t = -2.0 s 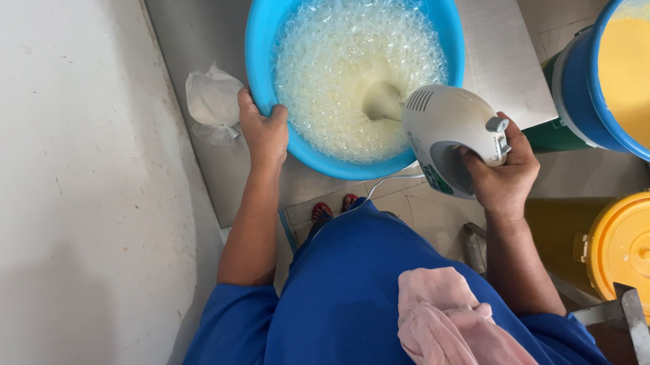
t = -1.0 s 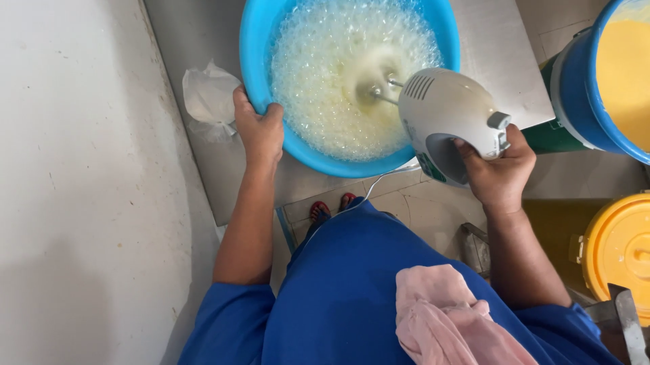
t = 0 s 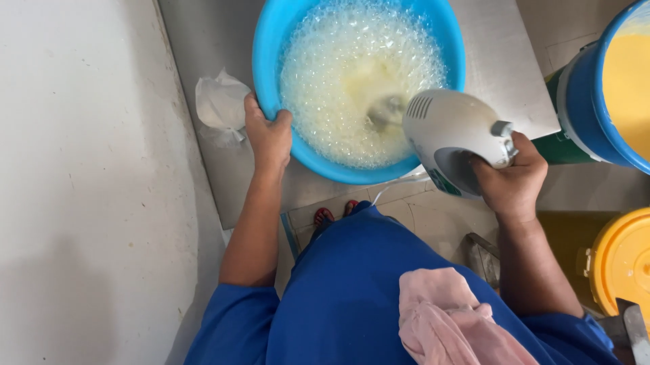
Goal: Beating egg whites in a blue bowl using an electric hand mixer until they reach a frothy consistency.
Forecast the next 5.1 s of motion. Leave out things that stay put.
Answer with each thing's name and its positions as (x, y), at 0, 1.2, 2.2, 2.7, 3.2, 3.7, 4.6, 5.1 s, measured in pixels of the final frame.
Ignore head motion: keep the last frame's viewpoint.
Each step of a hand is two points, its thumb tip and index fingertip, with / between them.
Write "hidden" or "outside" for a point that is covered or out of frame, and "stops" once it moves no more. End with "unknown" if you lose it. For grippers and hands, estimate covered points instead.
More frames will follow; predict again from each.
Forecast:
white electric hand mixer: (455, 137) (445, 149) (456, 138) (452, 126) (452, 130) stops
left hand: (281, 114)/(273, 109) (283, 117)/(266, 95) (282, 119)/(264, 98) (281, 113)/(272, 109) stops
right hand: (477, 154)/(491, 137) (464, 165)/(478, 144) (469, 157)/(489, 139) (472, 146)/(486, 129) (475, 145)/(482, 122) (474, 146)/(487, 115) (468, 146)/(484, 128) (469, 149)/(487, 123)

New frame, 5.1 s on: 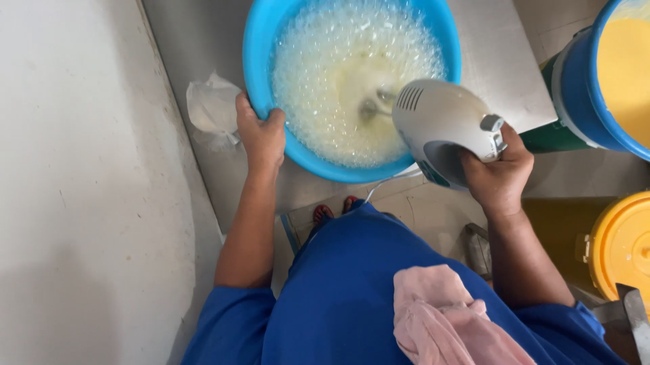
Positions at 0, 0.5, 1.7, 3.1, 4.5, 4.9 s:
right hand: (468, 145)/(484, 119) (472, 148)/(490, 119) (466, 148)/(476, 126) (464, 139)/(483, 111) (468, 141)/(482, 103) (468, 141)/(493, 107)

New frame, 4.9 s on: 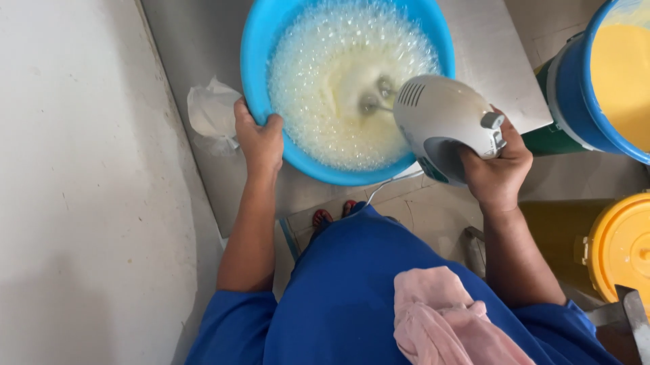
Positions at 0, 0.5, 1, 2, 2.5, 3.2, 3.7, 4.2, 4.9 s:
white electric hand mixer: (445, 124) (444, 139) (445, 139) (441, 124) (441, 123) (428, 134) (425, 136) (432, 133) (439, 115)
left hand: (272, 118)/(264, 112) (271, 117)/(264, 109) (272, 119)/(265, 109) (273, 118)/(266, 110) (271, 119)/(263, 106) (277, 119)/(260, 99) (279, 119)/(263, 98) (271, 118)/(264, 108) (272, 116)/(264, 109)
right hand: (464, 143)/(488, 109) (463, 156)/(485, 121) (463, 155)/(482, 122) (461, 144)/(485, 108) (463, 138)/(485, 101) (440, 145)/(466, 110) (436, 145)/(466, 112) (456, 145)/(472, 105) (460, 130)/(481, 90)

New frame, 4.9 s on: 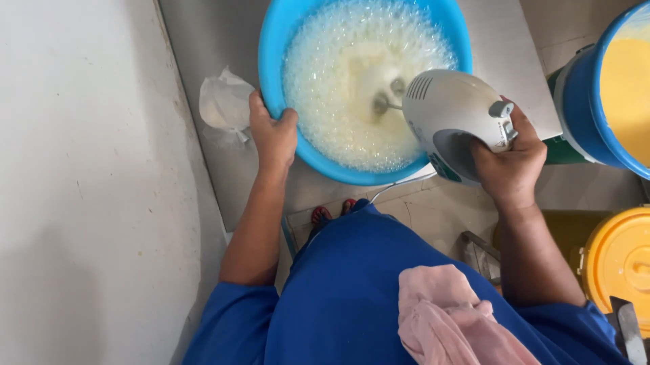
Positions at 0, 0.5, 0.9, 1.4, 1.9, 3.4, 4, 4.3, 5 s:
white electric hand mixer: (456, 122) (457, 126) (449, 141) (450, 136) (467, 123) (459, 143) (473, 116) (470, 119) (482, 121)
left hand: (286, 111)/(279, 104) (289, 114)/(282, 108) (289, 113)/(282, 108) (289, 116)/(281, 110) (288, 115)/(279, 108) (292, 116)/(285, 104) (290, 121)/(280, 105) (291, 122)/(280, 105) (301, 118)/(288, 113)
right hand: (477, 138)/(502, 99) (480, 143)/(502, 104) (476, 153)/(494, 113) (477, 148)/(493, 109) (486, 144)/(506, 104) (482, 160)/(503, 123) (495, 131)/(515, 94) (495, 132)/(515, 90) (498, 131)/(521, 88)

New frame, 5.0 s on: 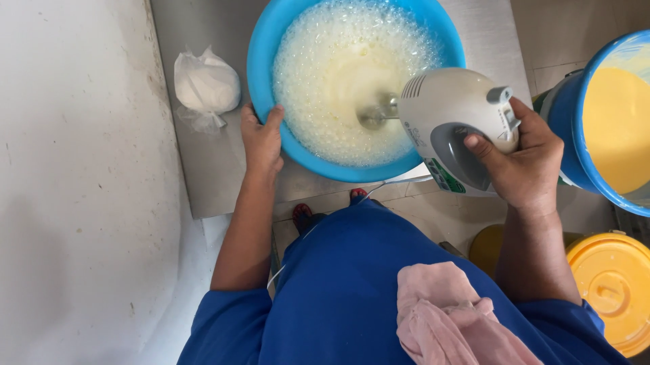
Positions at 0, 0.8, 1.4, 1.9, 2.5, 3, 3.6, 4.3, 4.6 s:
white electric hand mixer: (457, 126) (418, 63) (434, 47) (370, 48) (409, 21) (348, 68) outside (419, 93) (487, 56)
left hand: (277, 105)/(266, 99) (413, 126)/(398, 99) (416, 185)/(423, 153) (326, 183)/(328, 156) (270, 183)/(267, 164) (294, 172)/(280, 148) (435, 116)/(398, 80) (465, 148)/(433, 135) (518, 116)/(496, 106)
right hand: (471, 138)/(499, 96) (447, 39)/(446, 46) (445, 33)/(438, 5) (373, 32)/(376, 24) outside (361, 60)/(346, 23) outside (427, 87)/(418, 34) (496, 48)/(499, 2)

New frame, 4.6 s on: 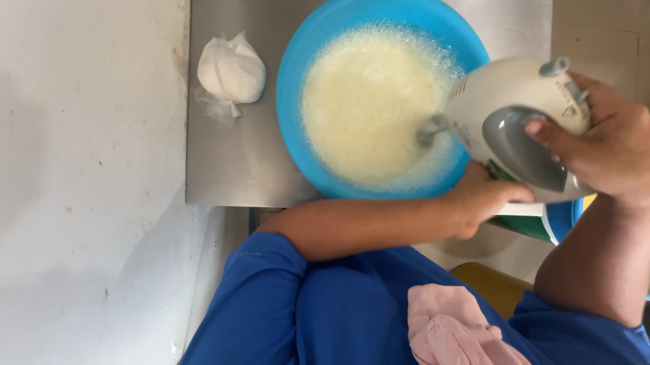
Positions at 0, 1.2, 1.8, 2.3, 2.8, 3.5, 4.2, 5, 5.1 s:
white electric hand mixer: (518, 127) (401, 76) (437, 119) (415, 102) (407, 83) (436, 131) (422, 79) (423, 124) (453, 129)
left hand: (535, 196)/(513, 174) (423, 143)/(400, 117) (454, 192)/(447, 181) (409, 159)/(405, 141) (398, 146)/(388, 122) (441, 197)/(419, 173) (318, 145)/(284, 119) (318, 151)/(279, 124) (315, 154)/(297, 121)
right hand: (529, 122)/(543, 78) (419, 78)/(434, 26) (456, 111)/(469, 95) (430, 89)/(444, 122) (435, 65)/(421, 87) (465, 125)/(462, 144) (439, 69)/(447, 93) (445, 119)/(447, 127) (472, 131)/(477, 129)

